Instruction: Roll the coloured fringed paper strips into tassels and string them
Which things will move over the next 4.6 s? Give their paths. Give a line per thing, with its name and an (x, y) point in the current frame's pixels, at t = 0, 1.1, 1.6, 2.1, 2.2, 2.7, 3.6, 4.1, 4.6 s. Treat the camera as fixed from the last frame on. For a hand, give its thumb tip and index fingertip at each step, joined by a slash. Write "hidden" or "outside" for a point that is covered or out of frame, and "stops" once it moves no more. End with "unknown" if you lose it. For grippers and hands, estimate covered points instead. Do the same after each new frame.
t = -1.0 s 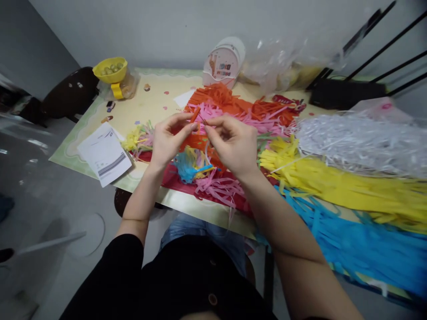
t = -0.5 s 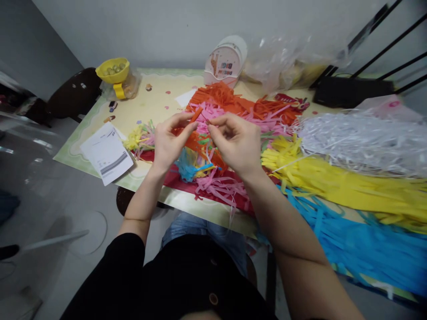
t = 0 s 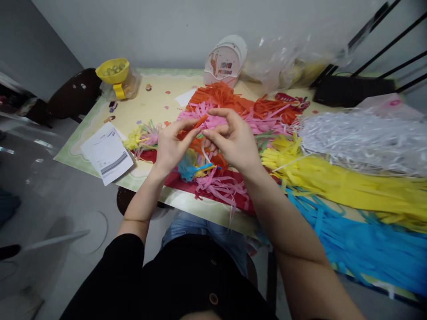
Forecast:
orange paper tassel: (198, 142) (198, 159) stops
dark red paper tassel: (147, 156) (147, 156) (147, 156) (145, 147) (145, 144) (171, 146) (183, 145) (184, 148) (187, 149)
threaded needle: hidden (245, 96) (226, 112) (218, 113) (208, 120) (191, 129) (195, 131) stops
left hand: (201, 129)/(202, 124) (180, 146)/(183, 148) (164, 136)/(163, 135) unknown
right hand: (199, 130)/(204, 119) (236, 106)/(238, 110) (220, 120)/(222, 122) (212, 122)/(213, 125) (204, 125)/(206, 128) (192, 132)/(194, 137) (195, 133)/(198, 140) (195, 138)/(199, 143) (194, 134)/(201, 141)

